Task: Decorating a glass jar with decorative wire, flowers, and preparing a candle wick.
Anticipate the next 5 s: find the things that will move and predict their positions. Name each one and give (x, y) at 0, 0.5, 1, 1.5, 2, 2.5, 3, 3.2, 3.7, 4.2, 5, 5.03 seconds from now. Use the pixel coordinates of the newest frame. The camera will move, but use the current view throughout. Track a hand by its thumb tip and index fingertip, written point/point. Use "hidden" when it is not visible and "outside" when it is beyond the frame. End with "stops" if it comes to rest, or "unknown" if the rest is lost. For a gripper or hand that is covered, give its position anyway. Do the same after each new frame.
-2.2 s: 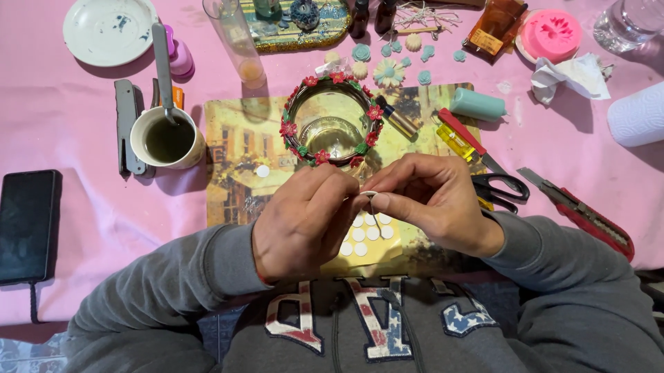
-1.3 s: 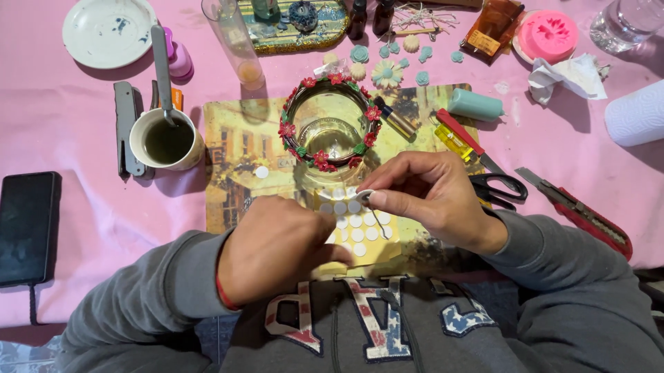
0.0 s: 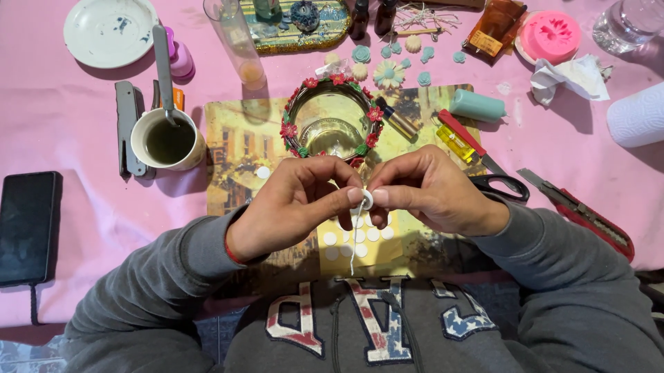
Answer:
white candle wick: (355, 233) (350, 233) (343, 237) (341, 237) (342, 236) (382, 245) (382, 211) (383, 208) (377, 167) (365, 148) hidden hidden
small metal wick tab: (364, 201) (363, 202) (362, 206) (361, 207) (361, 205) (365, 203) (365, 197) (362, 188) (362, 162) (360, 148) (337, 125) (336, 126)
white round sticker backing: (368, 199) (367, 200) (366, 204) (366, 205) (365, 203) (368, 200) (374, 186) (408, 161) (407, 157) hidden hidden hidden
left hand: (356, 198)/(360, 198) (356, 199)/(360, 198) (360, 200)/(362, 204) (358, 200)/(359, 203) (357, 197)/(357, 201) (361, 208)/(373, 196) (355, 207)/(360, 196) (351, 195)/(353, 187) (346, 176)/(355, 157) (338, 172)/(354, 143) (303, 146)/(329, 121) (305, 146)/(330, 122)
right hand: (380, 200)/(373, 199) (380, 201)/(375, 200) (376, 204)/(376, 206) (377, 204)/(375, 205) (375, 204)/(373, 203) (383, 203)/(370, 202) (387, 183)/(383, 187) (422, 160)/(421, 166) (385, 176)/(396, 145) (370, 163)/(363, 143) (345, 113)/(355, 117) (347, 115)/(357, 117)

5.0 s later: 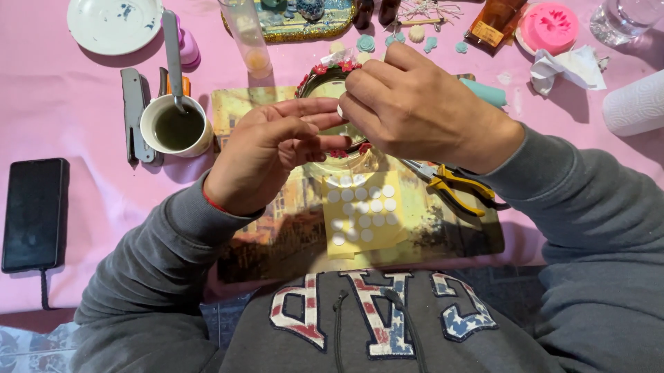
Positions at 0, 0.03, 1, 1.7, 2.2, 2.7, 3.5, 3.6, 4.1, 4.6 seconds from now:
small metal wick tab: (341, 111) (341, 111) hidden (353, 127) (348, 130) (354, 158) (355, 151) (357, 148) (359, 148) (359, 154)
left hand: (306, 133)/(333, 107) (308, 133)/(334, 107) (331, 132)/(338, 121) (337, 130)/(346, 117) (343, 142)/(348, 119) (350, 169)/(348, 149) (347, 165)/(347, 143) (343, 165)/(346, 141) (346, 167)/(350, 143) (352, 170)/(350, 149)
right hand: (351, 98)/(361, 103) (353, 100)/(362, 102) (355, 115)/(348, 98) (360, 115)/(360, 104) (355, 124)/(349, 107) (373, 159)/(375, 155) (364, 156)/(369, 143) (364, 155)/(370, 143) (368, 155)/(369, 146) (366, 156)/(373, 152)

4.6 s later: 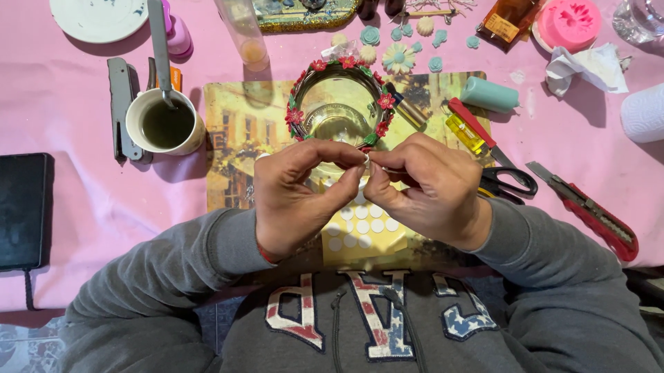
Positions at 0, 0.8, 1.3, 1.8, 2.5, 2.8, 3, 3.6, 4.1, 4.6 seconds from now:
glass jar with wire and red flowers: (339, 110) (339, 110) (339, 110) (347, 127) (372, 149) stops
white candle wick: (372, 163) (382, 170) (410, 152) hidden hidden hidden hidden hidden hidden hidden
left hand: (359, 176)/(358, 156) (358, 181)/(363, 163) (352, 180)/(351, 159) (342, 114)/(341, 102) (381, 134)/(372, 143) (392, 147)/(378, 156) (387, 147)/(373, 159) (380, 158)/(370, 151) (378, 149)/(369, 153) (376, 148)/(365, 152)
right hand: (373, 163)/(381, 159) (376, 175)/(378, 165) (401, 154)/(401, 158) (382, 187)/(391, 182) (386, 218)/(379, 213) (377, 228)/(373, 219) (377, 228)/(373, 218) (372, 227)/(374, 221) (374, 227)/(376, 221) (378, 222)/(379, 217)

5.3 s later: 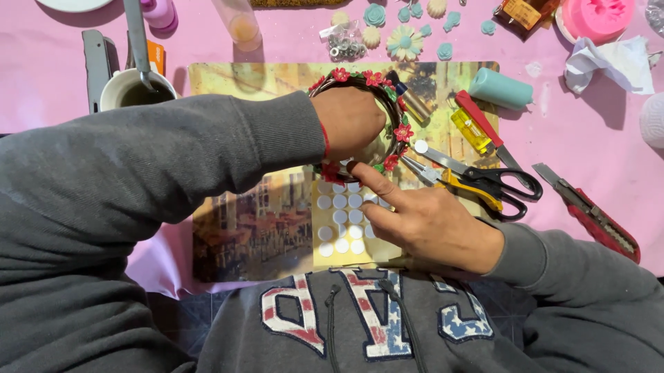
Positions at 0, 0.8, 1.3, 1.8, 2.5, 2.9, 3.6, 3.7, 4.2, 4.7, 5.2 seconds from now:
glass jar with wire and red flowers: (361, 135) (350, 138) stops
white candle wick: hidden hidden hidden hidden (380, 202) (392, 205) (391, 201) (401, 209) (375, 191) stops
left hand: (370, 136)/(351, 134) (333, 113)/(367, 121) (371, 213)/(377, 184) (364, 204)/(363, 191) (360, 201)/(361, 183) (359, 200)/(360, 184) (364, 205)/(364, 185) (364, 205)/(365, 183) (358, 205)/(362, 182) (358, 203)/(370, 186) (363, 207)/(369, 191)
right hand: (376, 210)/(376, 210) (384, 209)/(377, 203) (382, 185)/(376, 189) (382, 200)/(369, 200) (399, 204)/(401, 193) (385, 201)/(391, 195) (374, 200)/(386, 194) (375, 204)/(385, 198) (378, 195)/(384, 193) (378, 193)/(386, 189) (384, 199)/(385, 198)

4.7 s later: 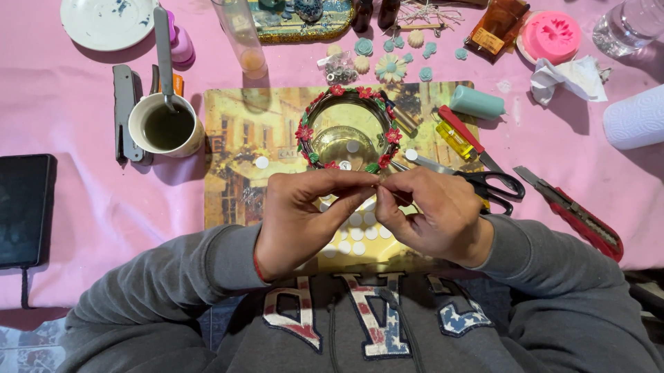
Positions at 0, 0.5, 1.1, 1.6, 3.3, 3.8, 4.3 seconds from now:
bundle of white wicks with wooden stick: (427, 17) (427, 17) (427, 17) (427, 17) (427, 17) outside outside
left hand: (362, 198)/(373, 180) (367, 202)/(372, 186) (368, 200)/(370, 187) (369, 203)/(372, 189) (359, 245)/(373, 235) (363, 267)/(378, 251) (360, 261)/(374, 245)
right hand: (381, 188)/(389, 184) (386, 193)/(387, 193) (385, 193)/(386, 187) (383, 197)/(388, 192) (430, 94)/(433, 93) unknown

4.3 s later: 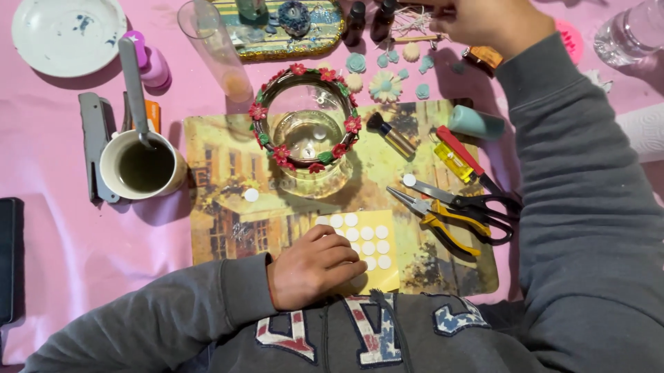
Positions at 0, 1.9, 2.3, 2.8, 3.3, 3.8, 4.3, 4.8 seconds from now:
thin pointed pick: hidden hidden hidden (380, 179) (374, 193) (368, 208) hidden hidden
bundle of white wicks with wooden stick: (415, 25) (402, 65) stops
left hand: (350, 279)/(364, 263) (355, 257)/(362, 243) (358, 221)/(359, 220) (352, 191)/(353, 183) (351, 196)/(351, 182) (352, 204)/(354, 186) (352, 216)/(360, 205) (347, 201)/(354, 187)

